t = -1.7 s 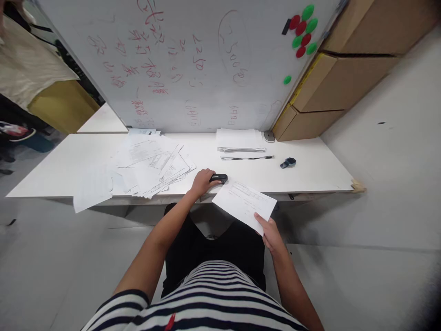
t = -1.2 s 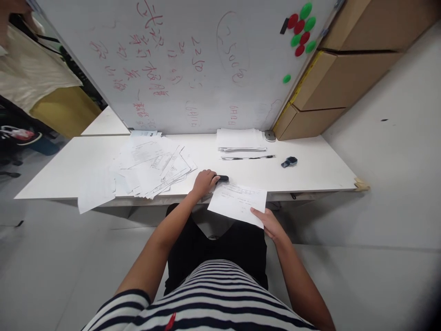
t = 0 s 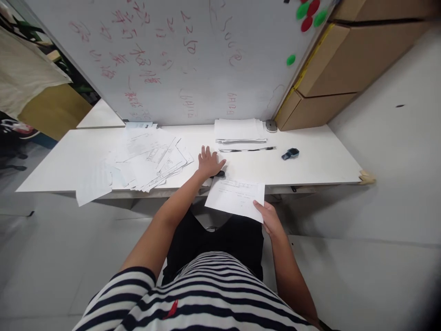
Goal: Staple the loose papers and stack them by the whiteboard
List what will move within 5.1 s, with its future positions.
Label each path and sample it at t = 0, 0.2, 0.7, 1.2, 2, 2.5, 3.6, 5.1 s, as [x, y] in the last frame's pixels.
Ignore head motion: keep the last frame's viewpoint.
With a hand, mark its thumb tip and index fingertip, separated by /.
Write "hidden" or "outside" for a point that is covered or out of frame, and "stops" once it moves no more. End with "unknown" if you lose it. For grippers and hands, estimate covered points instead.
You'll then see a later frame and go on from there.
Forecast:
black stapler: [219, 174] [221, 175] [216, 175] [214, 174] [214, 172] [214, 170] [210, 169] [209, 169]
set of printed white sheets: [236, 198] [237, 198] [235, 200] [235, 202] [242, 205] [259, 162] [237, 132] [237, 132]
left hand: [226, 161]/[217, 155] [227, 163]/[218, 155] [208, 155]/[209, 151] [214, 176]/[211, 169] [213, 174]/[210, 169] [212, 173]/[209, 168] [209, 172]/[206, 167] [151, 158]/[141, 148]
right hand: [254, 202]/[250, 199] [253, 202]/[250, 200] [252, 204]/[249, 201] [253, 207]/[250, 204] [263, 209]/[260, 205] [274, 178]/[276, 173] [215, 184]/[222, 172] [225, 172]/[229, 163]

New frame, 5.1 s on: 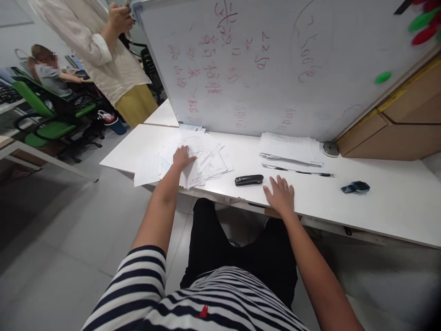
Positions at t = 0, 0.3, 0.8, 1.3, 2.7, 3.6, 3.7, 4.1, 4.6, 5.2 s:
set of printed white sheets: [192, 149] [192, 146] [186, 148] [191, 148] [194, 149] [192, 151] [193, 151] [200, 156] [267, 205] [275, 200]
left hand: [195, 157]/[188, 147] [191, 152]/[188, 150] [183, 154]/[185, 153] [191, 161]/[190, 154] [191, 162]/[191, 156] [189, 164]/[189, 163] [189, 165]/[190, 163] [206, 169]/[205, 172] [263, 231]/[267, 229] [253, 222]/[254, 220]

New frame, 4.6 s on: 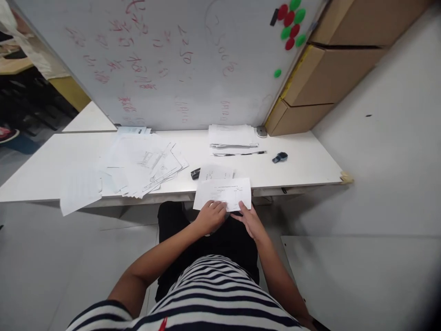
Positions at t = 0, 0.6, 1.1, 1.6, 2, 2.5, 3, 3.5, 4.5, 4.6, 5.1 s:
set of printed white sheets: [223, 189] [228, 183] [235, 199] [221, 212] [231, 210] [219, 225] [237, 199] [219, 165] [220, 176] [219, 175] [231, 204]
left hand: [224, 213]/[226, 210] [214, 209]/[215, 206] [218, 226]/[222, 224] [227, 232]/[235, 219] [224, 210]/[225, 208] [221, 201]/[221, 202] [239, 192]/[237, 190] [213, 168]/[208, 161] [216, 177]/[214, 172] [216, 177]/[215, 173] [214, 199]/[223, 196]
right hand: [242, 201]/[240, 193] [249, 187]/[248, 184] [244, 192]/[240, 192] [236, 203]/[234, 203] [240, 212]/[238, 213] [236, 212]/[237, 205] [244, 207]/[237, 198] [236, 162]/[231, 163] [235, 169]/[229, 163] [235, 170]/[228, 165] [257, 203]/[244, 203]

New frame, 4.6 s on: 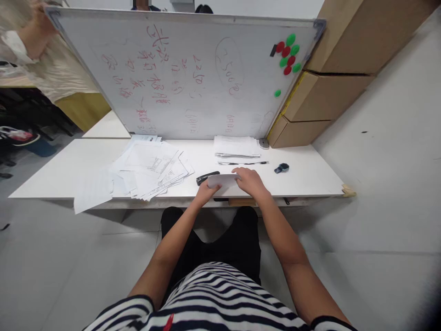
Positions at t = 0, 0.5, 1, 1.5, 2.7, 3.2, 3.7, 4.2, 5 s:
black stapler: [206, 177] [206, 177] [214, 175] [215, 178] [216, 179] [218, 179] [211, 181] stops
set of printed white sheets: [223, 182] [235, 209] [243, 205] [244, 197] [234, 195] [237, 191] [233, 198] [240, 195] [254, 198]
left hand: [221, 184]/[220, 180] [218, 205]/[226, 202] [219, 177]/[215, 168] [218, 179]/[214, 177] [221, 168]/[216, 162] [221, 168]/[216, 166] [217, 167]/[214, 170] [213, 162]/[213, 169] [209, 162]/[210, 167]
right hand: [238, 178]/[232, 172] [260, 210]/[247, 210] [258, 214]/[256, 214] [258, 209]/[256, 208] [249, 203]/[246, 204] [254, 199]/[253, 204] [245, 207]/[245, 213] [255, 207]/[254, 212] [271, 214]/[269, 218]

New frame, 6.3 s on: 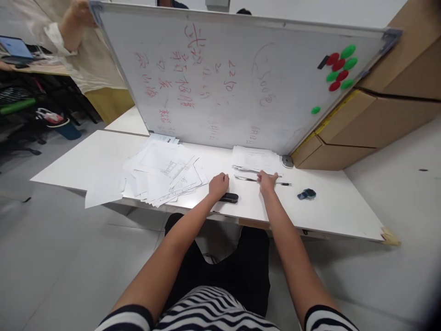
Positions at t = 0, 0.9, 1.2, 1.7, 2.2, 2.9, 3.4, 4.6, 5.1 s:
bunch of printed white sheets: hidden hidden [159, 166] [158, 160] [173, 167] [174, 165] [177, 170] [207, 203] [217, 208]
left hand: [227, 174]/[227, 181] [206, 164]/[208, 165] [172, 169]/[157, 159] [161, 167]/[157, 165] [166, 180]/[169, 178] [177, 179]/[171, 174] [182, 180]/[176, 173] [202, 223]/[206, 220] [182, 210]/[182, 209]
right hand: [262, 170]/[274, 170] [251, 195]/[249, 189] [253, 192]/[250, 189] [254, 193]/[250, 190] [255, 194]/[250, 190] [255, 193]/[251, 190] [255, 194]/[251, 190] [221, 224]/[219, 214] [214, 225]/[211, 223]

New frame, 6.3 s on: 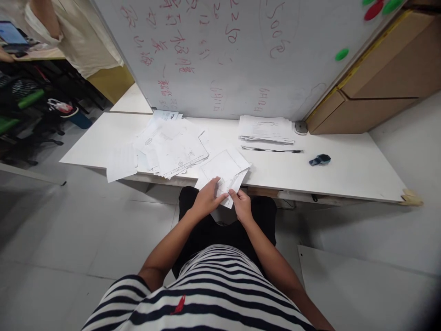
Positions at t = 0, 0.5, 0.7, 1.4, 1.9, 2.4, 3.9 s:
bunch of printed white sheets: [224, 174] [226, 173] [225, 172] [226, 174] [231, 181] [227, 179] [273, 154]
fanned bunch of white sheets: hidden hidden hidden [222, 166] [209, 156] [149, 159] [181, 155]
left hand: [225, 195]/[220, 177] [226, 196]/[224, 181] [225, 195]/[225, 183] [217, 192]/[221, 184] [200, 175]/[202, 173] [153, 180]/[151, 177] [248, 163]/[246, 161]
right hand: [231, 191]/[228, 191] [231, 191]/[227, 189] [230, 191]/[227, 190] [225, 191]/[225, 190] [228, 192]/[228, 190] [232, 189]/[232, 187] [273, 170]/[274, 167]

